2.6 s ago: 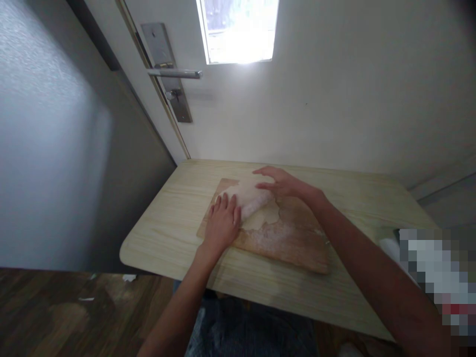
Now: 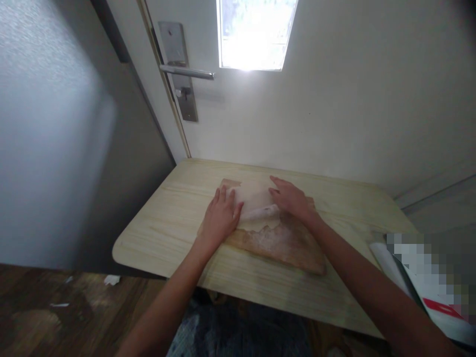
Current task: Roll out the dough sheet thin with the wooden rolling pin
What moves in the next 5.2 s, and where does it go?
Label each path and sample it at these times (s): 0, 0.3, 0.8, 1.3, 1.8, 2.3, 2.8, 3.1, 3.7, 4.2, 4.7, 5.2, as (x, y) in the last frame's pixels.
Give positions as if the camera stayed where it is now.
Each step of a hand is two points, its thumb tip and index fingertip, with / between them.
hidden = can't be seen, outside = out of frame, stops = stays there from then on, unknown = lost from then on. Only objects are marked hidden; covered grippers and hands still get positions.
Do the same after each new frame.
wooden rolling pin: (257, 213) (255, 207) (251, 204) (256, 215) (262, 220) (255, 205) (256, 205) (256, 206) (255, 199) (255, 197) (253, 210) (250, 201)
left hand: (242, 206)/(234, 193) (238, 189)/(232, 185) (232, 182)/(229, 185) (238, 203)/(235, 202) (259, 211)/(257, 201) (253, 185)/(252, 190) (252, 187)/(252, 188) (251, 192)/(251, 194) (250, 181)/(249, 184) (248, 179)/(246, 182) (250, 202)/(248, 195) (249, 188)/(247, 183)
right hand: (274, 189)/(272, 178) (267, 185)/(268, 175) (263, 180)/(265, 170) (270, 198)/(269, 191) (262, 208)/(258, 198) (257, 184)/(255, 187) (259, 187)/(254, 187) (257, 196)/(251, 194) (254, 182)/(252, 184) (251, 181)/(252, 174) (254, 203)/(250, 192) (251, 188)/(250, 179)

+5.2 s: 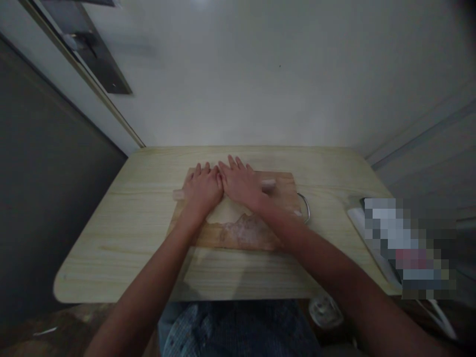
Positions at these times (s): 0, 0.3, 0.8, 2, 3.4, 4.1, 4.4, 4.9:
wooden rolling pin: (224, 190) (224, 184) (223, 183) (225, 185) (225, 199) (222, 183) (223, 189) (222, 205)
left hand: (220, 177)/(218, 169) (218, 165)/(217, 166) (216, 167)/(214, 170) (209, 166)/(209, 169) (210, 192)/(209, 181) (205, 164)/(203, 169) (209, 173)/(206, 175) (208, 206)/(207, 190)
right hand: (222, 176)/(221, 164) (223, 165)/(222, 156) (223, 166)/(224, 163) (218, 168)/(220, 170) (217, 193)/(214, 182) (212, 165)/(218, 163) (214, 175)/(215, 171) (217, 207)/(210, 194)

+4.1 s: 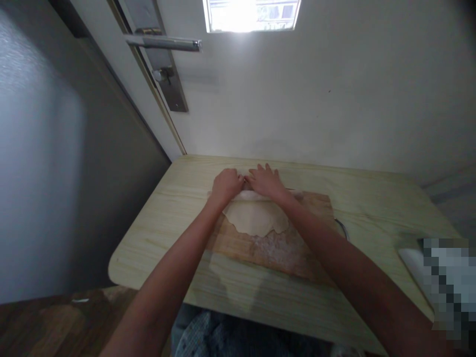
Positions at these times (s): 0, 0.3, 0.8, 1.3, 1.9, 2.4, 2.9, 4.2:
wooden rolling pin: (253, 195) (255, 202) (255, 219) (247, 201) (245, 197) (251, 205) (254, 213) (260, 246)
left hand: (240, 175)/(236, 179) (244, 185)/(239, 185) (242, 217)/(241, 202) (226, 194)/(227, 185) (225, 186)/(225, 182) (231, 196)/(230, 182) (236, 213)/(233, 194) (245, 281)/(240, 247)
right hand: (246, 177)/(250, 175) (249, 188)/(248, 183) (251, 221)/(244, 206) (269, 186)/(266, 175) (258, 177)/(258, 171) (263, 188)/(262, 177) (270, 198)/(264, 186) unknown

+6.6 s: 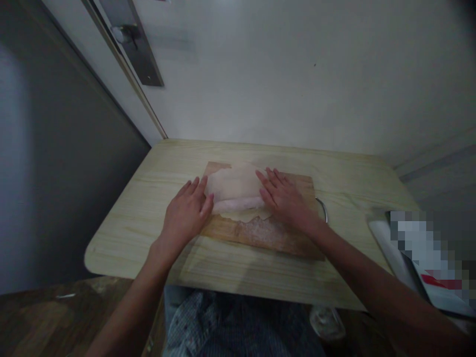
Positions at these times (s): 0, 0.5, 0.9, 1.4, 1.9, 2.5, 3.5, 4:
wooden rolling pin: (238, 205) (242, 223) (244, 234) (247, 219) (243, 198) (241, 197) (240, 217) (240, 234)
left hand: (211, 195)/(206, 179) (214, 225)/(213, 207) (216, 233)/(212, 214) (219, 213)/(216, 197) (220, 181)/(215, 168) (224, 173)/(216, 160) (220, 208)/(220, 187) (218, 233)/(214, 207)
right hand: (261, 190)/(257, 174) (266, 233)/(262, 208) (273, 263)/(275, 234) (275, 236)/(275, 205) (265, 183)/(264, 166) (260, 184)/(259, 170) (258, 230)/(258, 204) (262, 260)/(260, 230)

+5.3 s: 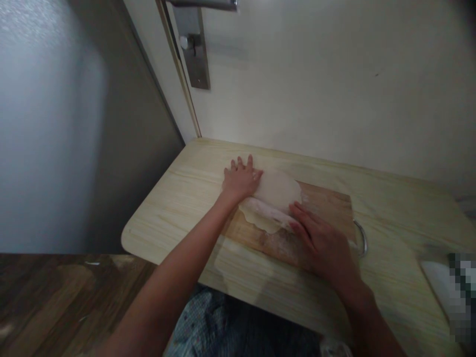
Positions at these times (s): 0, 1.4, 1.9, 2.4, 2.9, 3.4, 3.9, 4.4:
wooden rolling pin: (269, 211) (261, 236) (274, 215) (276, 207) (278, 214) (280, 225) (285, 242) (285, 235)
right hand: (293, 223)/(289, 209) (285, 262)/(277, 241) (313, 224)/(298, 210) (298, 188)/(293, 178) (300, 198)/(292, 185) (305, 216)/(298, 196) (310, 252)/(313, 219) (305, 241)/(308, 212)

